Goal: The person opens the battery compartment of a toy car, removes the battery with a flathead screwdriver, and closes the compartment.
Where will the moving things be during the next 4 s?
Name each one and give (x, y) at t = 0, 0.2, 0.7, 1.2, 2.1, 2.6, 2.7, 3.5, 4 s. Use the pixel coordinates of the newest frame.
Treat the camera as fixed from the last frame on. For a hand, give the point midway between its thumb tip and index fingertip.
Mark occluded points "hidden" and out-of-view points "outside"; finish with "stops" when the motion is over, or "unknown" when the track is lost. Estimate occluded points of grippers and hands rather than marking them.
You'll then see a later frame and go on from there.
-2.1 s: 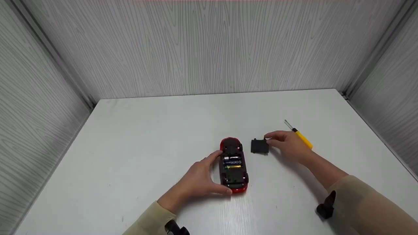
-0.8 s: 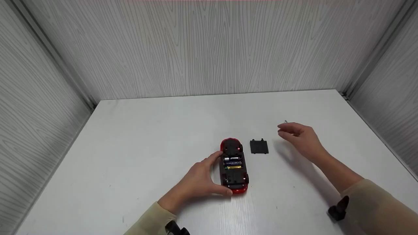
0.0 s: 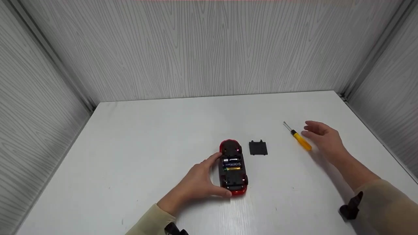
yellow-handled flathead screwdriver: (298, 137) (298, 137) (298, 137) (298, 136) (294, 137) (294, 137) (295, 136) (286, 121) (276, 121)
right hand: (300, 124) (297, 126) (294, 132) (293, 133) (293, 135) (294, 134) (295, 131) (289, 112) (280, 111)

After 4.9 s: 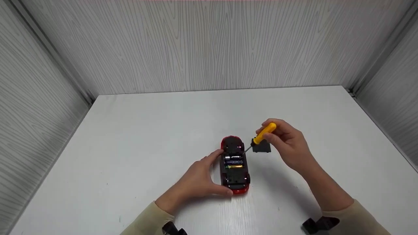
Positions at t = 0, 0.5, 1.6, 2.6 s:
yellow-handled flathead screwdriver: (260, 138) (255, 142) stops
right hand: (260, 127) (253, 132) stops

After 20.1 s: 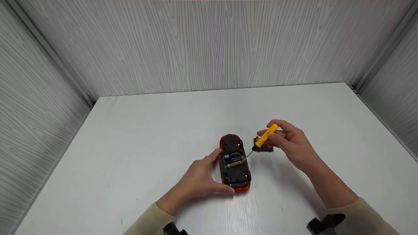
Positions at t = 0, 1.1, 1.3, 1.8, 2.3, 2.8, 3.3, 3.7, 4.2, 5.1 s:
yellow-handled flathead screwdriver: (261, 142) (271, 131) (272, 129) (282, 123) (289, 121) (291, 122) (290, 125) (288, 128) stops
right hand: (264, 128) (276, 120) (278, 119) (288, 114) (295, 113) (298, 116) (297, 122) (295, 125) (294, 126) (297, 117)

